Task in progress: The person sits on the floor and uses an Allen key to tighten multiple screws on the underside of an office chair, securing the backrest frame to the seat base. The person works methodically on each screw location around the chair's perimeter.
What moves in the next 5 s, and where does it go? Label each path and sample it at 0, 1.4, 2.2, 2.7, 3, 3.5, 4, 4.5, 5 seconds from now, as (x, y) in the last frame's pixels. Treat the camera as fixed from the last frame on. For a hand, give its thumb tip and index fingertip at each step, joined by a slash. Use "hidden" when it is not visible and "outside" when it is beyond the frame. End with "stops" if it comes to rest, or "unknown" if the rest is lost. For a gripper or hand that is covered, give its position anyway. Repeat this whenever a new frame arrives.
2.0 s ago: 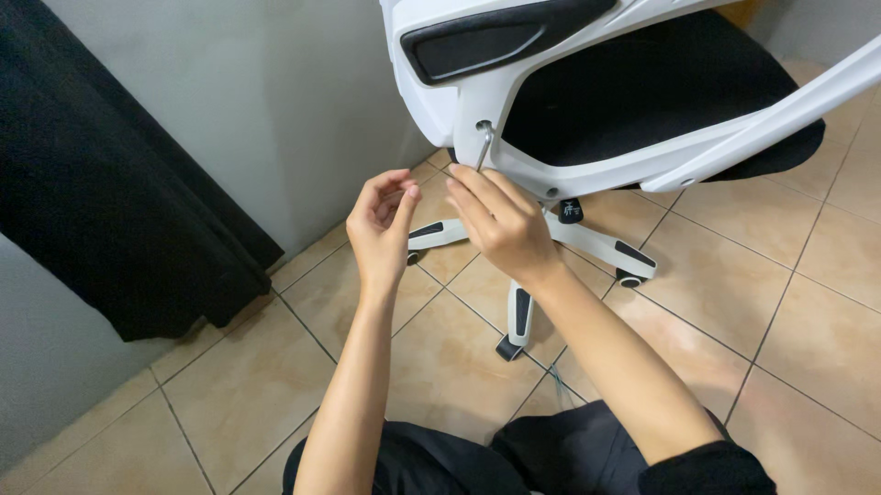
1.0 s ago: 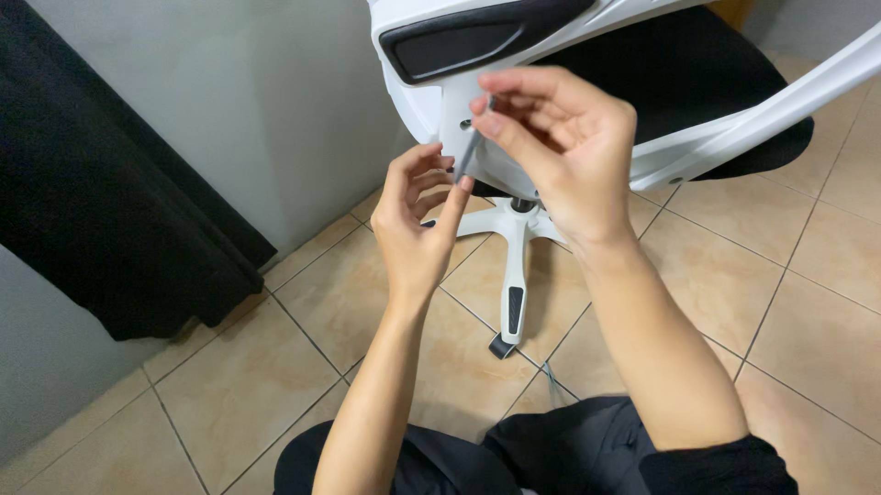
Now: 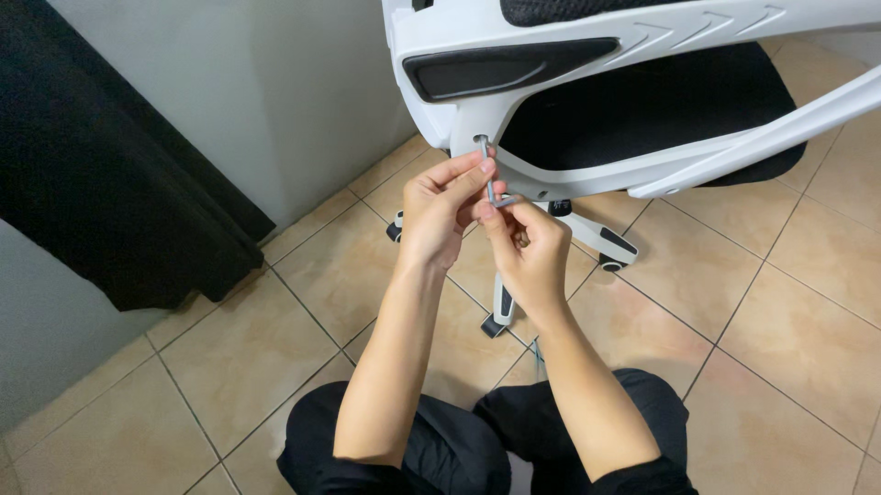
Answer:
silver Allen key: (490, 182) (479, 165) (479, 143) (480, 158) (496, 168) (508, 166) (505, 173) stops
white and black office chair: (599, 117) (599, 117) (599, 117) (599, 117) (601, 97) (594, 103) stops
left hand: (485, 165)/(490, 155) (468, 148)/(486, 142) (466, 143)/(483, 144) (463, 137)/(483, 132) (479, 143)/(498, 140) (491, 153)/(511, 148) (487, 145)/(506, 144) stops
right hand: (484, 206)/(486, 209) (466, 214)/(500, 195) (509, 189)/(518, 172) (552, 186)/(574, 147) (587, 200)/(608, 149) (521, 191)/(504, 213) (535, 196)/(553, 193) (495, 210)/(511, 213) (499, 213)/(506, 225)

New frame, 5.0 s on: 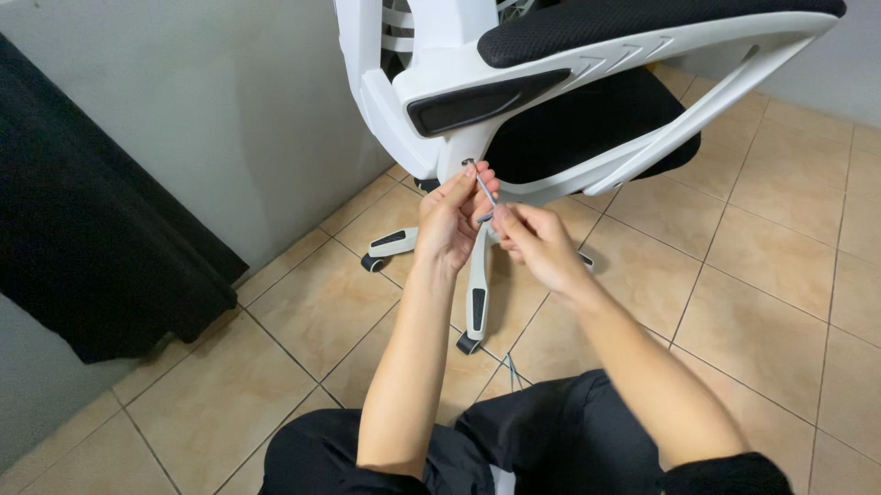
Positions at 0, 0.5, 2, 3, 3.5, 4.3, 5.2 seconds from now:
right hand: (490, 225)/(496, 235) (511, 210)/(517, 213) (478, 224)/(476, 247) (488, 204)/(508, 226) (492, 222)/(502, 224) (527, 208)/(528, 209) (501, 217)/(505, 220)

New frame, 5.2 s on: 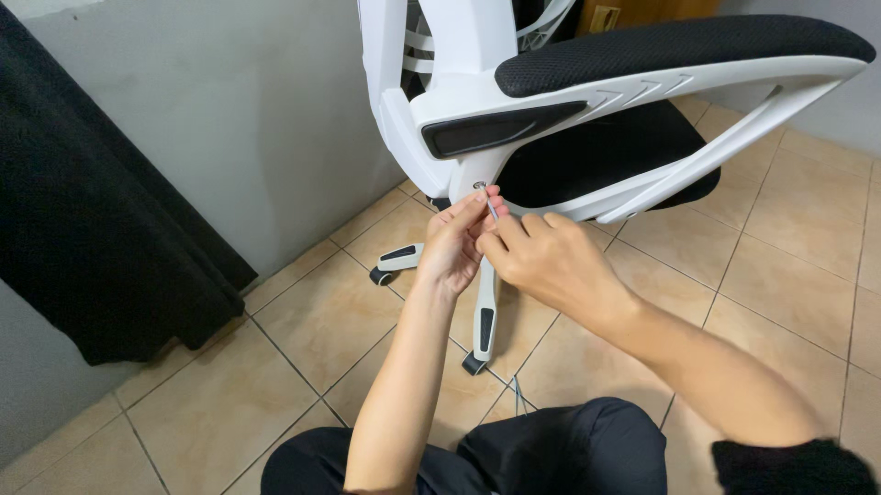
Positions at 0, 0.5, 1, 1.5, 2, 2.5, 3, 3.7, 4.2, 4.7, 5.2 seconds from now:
silver Allen key: (491, 208) (492, 218) (487, 217) (491, 225) (490, 219) (496, 224) (493, 215) (493, 221) (492, 221) (509, 255) (552, 299)
left hand: (478, 196)/(493, 191) (475, 197)/(492, 191) (471, 198)/(489, 194) (474, 202)/(490, 197) (476, 206)/(491, 200) (477, 202)/(492, 194) (477, 201)/(492, 197) (478, 201)/(493, 197) (477, 201)/(493, 195) (492, 235)/(510, 232) (540, 281)/(552, 277)
right hand: (507, 242)/(511, 246) (481, 250)/(485, 260) (521, 239)/(519, 224) (495, 245)/(498, 264) (511, 249)/(519, 252) (479, 251)/(478, 256) (536, 232)/(541, 231) (511, 244)/(495, 263) (489, 252)/(486, 241) (527, 287)/(530, 275) (559, 321)/(556, 316)

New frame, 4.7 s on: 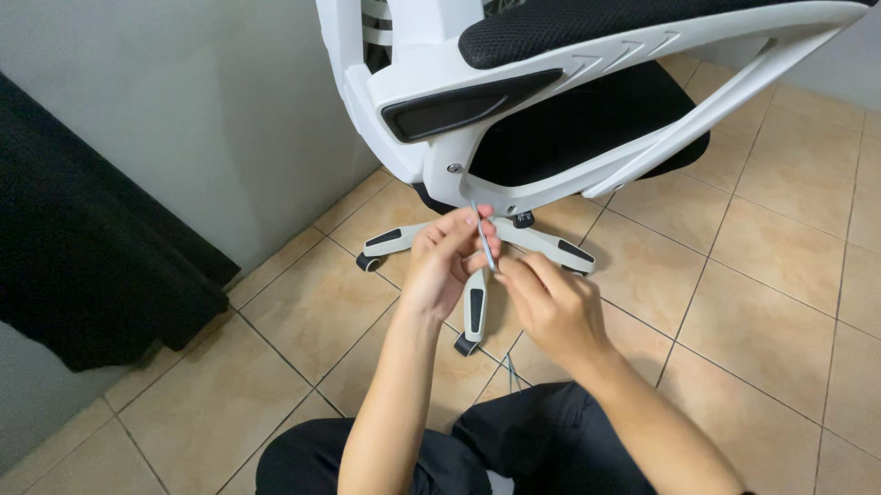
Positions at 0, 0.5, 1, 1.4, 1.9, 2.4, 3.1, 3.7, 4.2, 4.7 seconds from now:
silver Allen key: (486, 242) (539, 282) (532, 250) (532, 248) (529, 250) (533, 245) (525, 245) (529, 240) (530, 235) (539, 245)
left hand: (467, 220)/(487, 216) (526, 264)/(538, 259) (517, 231)/(529, 229) (522, 227)/(529, 229) (522, 225)/(528, 235) (529, 232)/(528, 231) (523, 231)/(524, 231) (532, 228)/(526, 234) (527, 225)/(528, 227) (534, 253)/(531, 251)
right hand: (506, 276)/(507, 263) (546, 306)/(542, 301) (539, 268)/(533, 266) (538, 266)/(539, 266) (525, 267)/(531, 275) (527, 260)/(528, 265) (521, 262)/(543, 277) (519, 257)/(537, 277) (521, 253)/(538, 273) (566, 255)/(566, 234)

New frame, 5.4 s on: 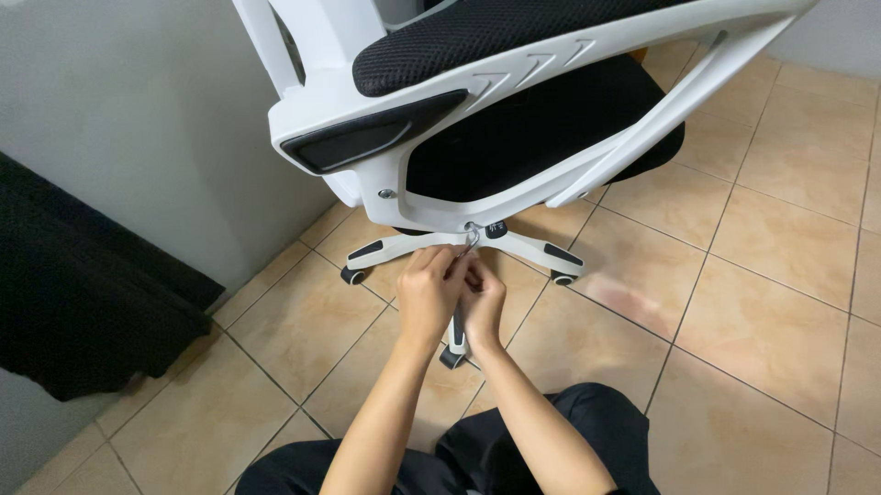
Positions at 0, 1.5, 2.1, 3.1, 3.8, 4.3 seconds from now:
silver Allen key: (469, 245) (468, 242) (451, 218) (451, 218) (448, 229) (447, 228)
left hand: (469, 257)/(460, 250) (416, 211)/(404, 207) (452, 222)/(392, 179) (448, 217)/(388, 180) stops
right hand: (457, 272)/(455, 267) (466, 259)/(467, 255) (451, 235)/(448, 231) (453, 224)/(443, 242) (448, 241)/(481, 202) (451, 245)/(465, 179)

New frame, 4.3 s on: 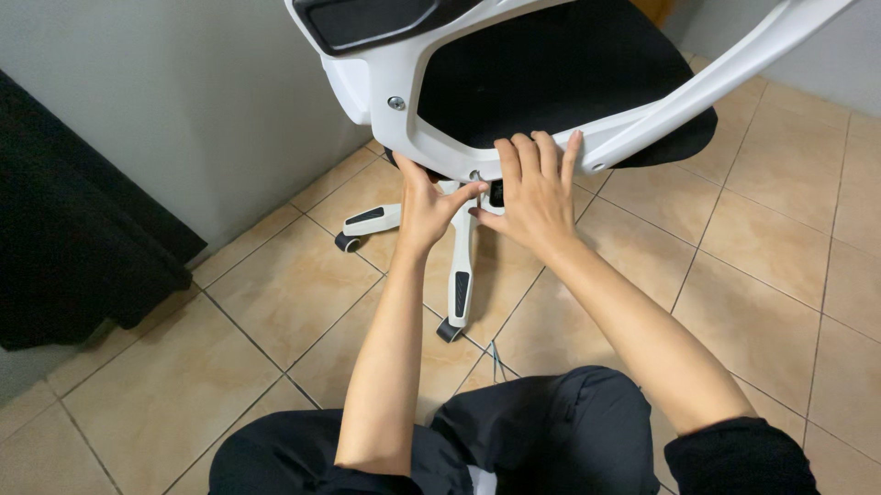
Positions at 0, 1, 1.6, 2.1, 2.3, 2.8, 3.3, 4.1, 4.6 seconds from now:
silver Allen key: (479, 197) (499, 185) (501, 172) (473, 183) (464, 182) (475, 203) (484, 221) (491, 191) (489, 191)
left hand: (486, 185)/(418, 131) (494, 181)/(424, 126) (492, 180)/(427, 126) (466, 192)/(459, 167) (484, 194)/(430, 144) (489, 191)/(437, 139) (485, 183)/(436, 137) (497, 187)/(434, 137) (494, 188)/(444, 143)
right hand: (479, 217)/(505, 142) (517, 182)/(495, 145) (514, 175)/(515, 157) (438, 206)/(435, 205) (480, 177)/(461, 162) (437, 166)/(441, 155) (503, 220)/(506, 212) (467, 210)/(471, 210) (457, 204)/(460, 195)

